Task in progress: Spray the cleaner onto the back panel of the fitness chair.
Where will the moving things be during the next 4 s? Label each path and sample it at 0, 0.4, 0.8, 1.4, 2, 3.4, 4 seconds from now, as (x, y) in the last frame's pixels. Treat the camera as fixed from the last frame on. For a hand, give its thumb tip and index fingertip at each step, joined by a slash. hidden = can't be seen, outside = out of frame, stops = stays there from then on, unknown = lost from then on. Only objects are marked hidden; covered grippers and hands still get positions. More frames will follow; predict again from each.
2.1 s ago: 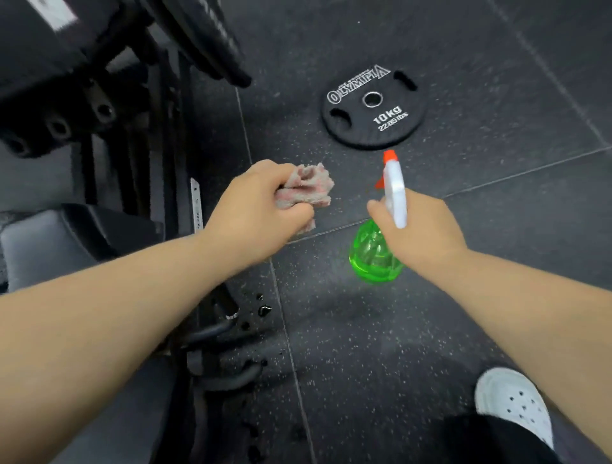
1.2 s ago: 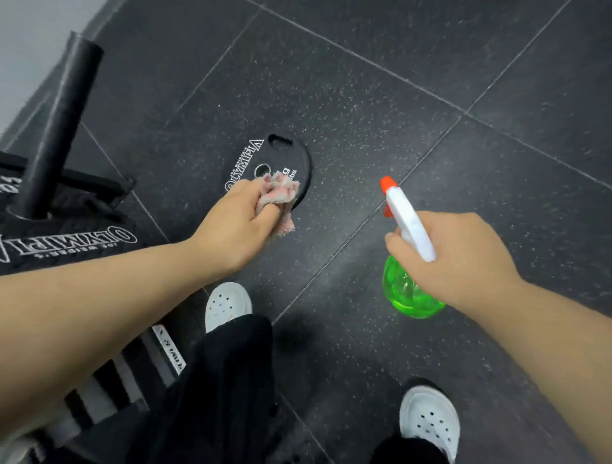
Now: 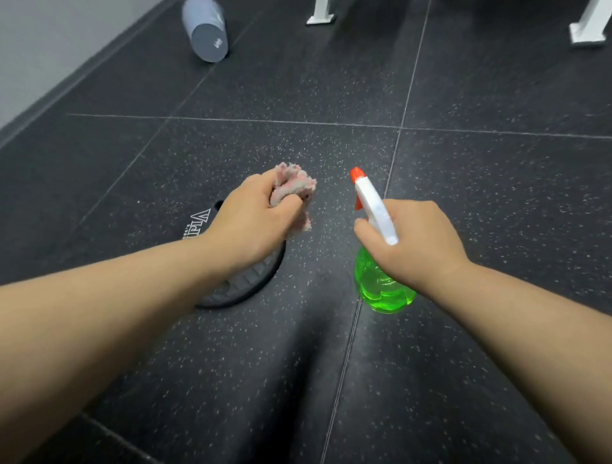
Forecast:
green spray bottle: (382, 260) (311, 386) hidden hidden hidden hidden hidden
pink striped cloth: (294, 192) (64, 221) hidden hidden hidden hidden hidden
left hand: (296, 192)/(299, 205) (112, 254)/(101, 264) unknown
right hand: (356, 214)/(378, 238) (238, 235)/(305, 295) unknown

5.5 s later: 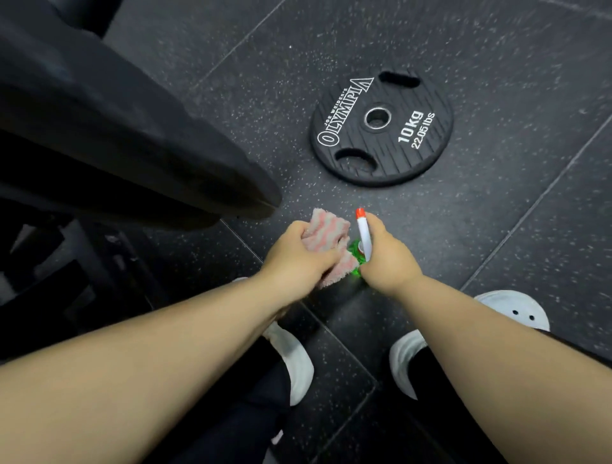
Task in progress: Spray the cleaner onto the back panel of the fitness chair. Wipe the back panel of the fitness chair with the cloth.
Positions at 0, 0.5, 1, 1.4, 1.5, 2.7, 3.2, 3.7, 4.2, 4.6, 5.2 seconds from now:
green spray bottle: (360, 251) (385, 441) hidden hidden hidden hidden hidden hidden hidden hidden hidden
pink striped cloth: (328, 242) (268, 327) hidden hidden hidden hidden hidden hidden hidden hidden hidden
left hand: (346, 254)/(327, 239) (229, 376)/(266, 315) unknown
right hand: (363, 259)/(363, 210) (254, 209)/(248, 249) unknown

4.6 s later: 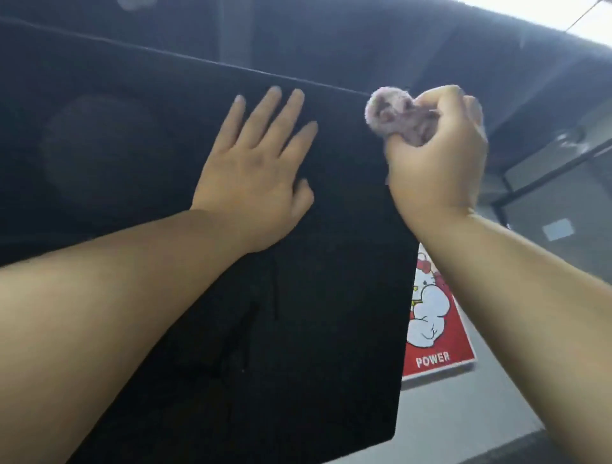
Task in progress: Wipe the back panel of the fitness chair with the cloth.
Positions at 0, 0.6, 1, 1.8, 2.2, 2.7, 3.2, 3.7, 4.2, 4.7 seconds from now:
pink striped cloth: (402, 117) (388, 139) (423, 125) (403, 198) (369, 250) (309, 244) (273, 234) (265, 227) (232, 226) (204, 197)
left hand: (300, 180)/(300, 125) (309, 225)/(318, 171) (281, 224)/(297, 181) (280, 224)/(295, 181) (280, 230)/(296, 190) (217, 215)/(240, 174) (156, 192)/(172, 137) (154, 195)/(165, 148) (150, 200)/(166, 156) (87, 184)/(100, 133)
right hand: (398, 138)/(403, 114) (396, 157)/(394, 140) (429, 139)/(426, 125) (406, 207)/(400, 190) (379, 249)/(373, 238) (321, 253)/(309, 228) (288, 247)/(275, 224) (272, 234)/(263, 213) (238, 231)/(235, 214) (214, 206)/(212, 189)

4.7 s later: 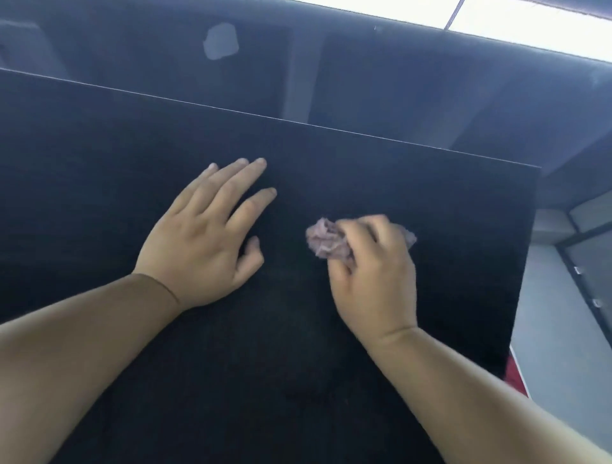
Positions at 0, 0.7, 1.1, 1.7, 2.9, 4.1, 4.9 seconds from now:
pink striped cloth: (332, 240) (288, 287) (270, 242) (267, 206) (279, 253) (176, 288) (115, 101)
left hand: (251, 227)/(261, 186) (231, 241)/(242, 197) (304, 283)/(280, 192) (239, 211)/(243, 200) (256, 272)/(270, 251) (153, 290)/(170, 283) (73, 101)/(91, 95)
right hand: (340, 249)/(339, 234) (299, 299)/(283, 281) (299, 210)/(262, 229) (317, 228)/(334, 165) (330, 283)/(346, 215) (214, 311)/(232, 231) (178, 254)/(186, 170)

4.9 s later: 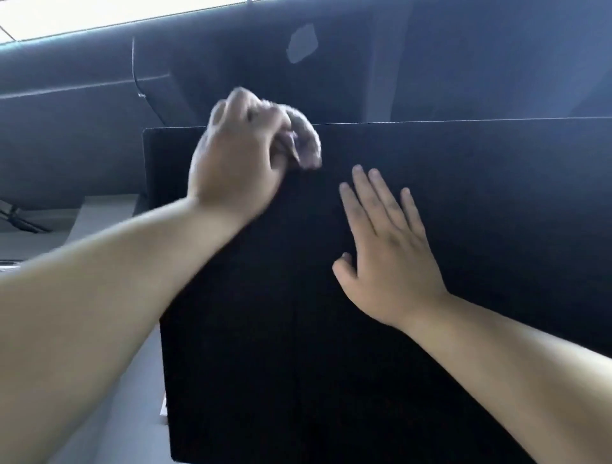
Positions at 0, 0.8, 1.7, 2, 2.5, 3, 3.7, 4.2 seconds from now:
pink striped cloth: (295, 135) (225, 224) (176, 223) (201, 344) (258, 340) (295, 323) (317, 296) (349, 277)
left hand: (273, 142)/(277, 133) (207, 239)/(217, 233) (153, 243)/(167, 222) (186, 358)/(189, 343) (238, 353)/(247, 344) (263, 354)/(297, 351) (238, 286)/(239, 240) (253, 287)/(266, 237)
right hand: (344, 250)/(345, 180) (267, 259)/(267, 191) (259, 319)/(255, 259) (265, 339)/(257, 276) (322, 346)/(303, 293) (288, 334)/(278, 279) (302, 289)/(313, 275) (354, 286)/(346, 261)

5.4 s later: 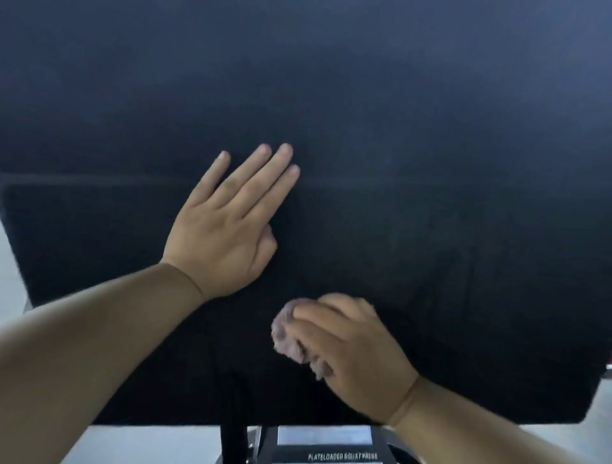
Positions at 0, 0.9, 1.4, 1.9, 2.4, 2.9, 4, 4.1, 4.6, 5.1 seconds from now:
pink striped cloth: (296, 335) (390, 280) (449, 276) (499, 266) (522, 256) (551, 264) (602, 287) (580, 336) (587, 356) (586, 387)
left hand: (262, 216)/(292, 159) (332, 206)/(372, 154) (387, 207)/(425, 162) (391, 206)/(424, 159) (452, 231)/(486, 183) (487, 211)/(530, 166) (509, 247)/(545, 206) (509, 246)/(547, 204) (495, 313)/(530, 279) (493, 323)/(527, 290)
right hand: (320, 345)/(289, 334) (415, 303)/(382, 284) (458, 280)/(443, 274) (504, 276)/(496, 261) (535, 269)/(527, 251) (573, 278)/(546, 264) (604, 289)/(592, 291) (587, 331)/(573, 327) (605, 359)/(578, 342) (585, 393)/(584, 381)

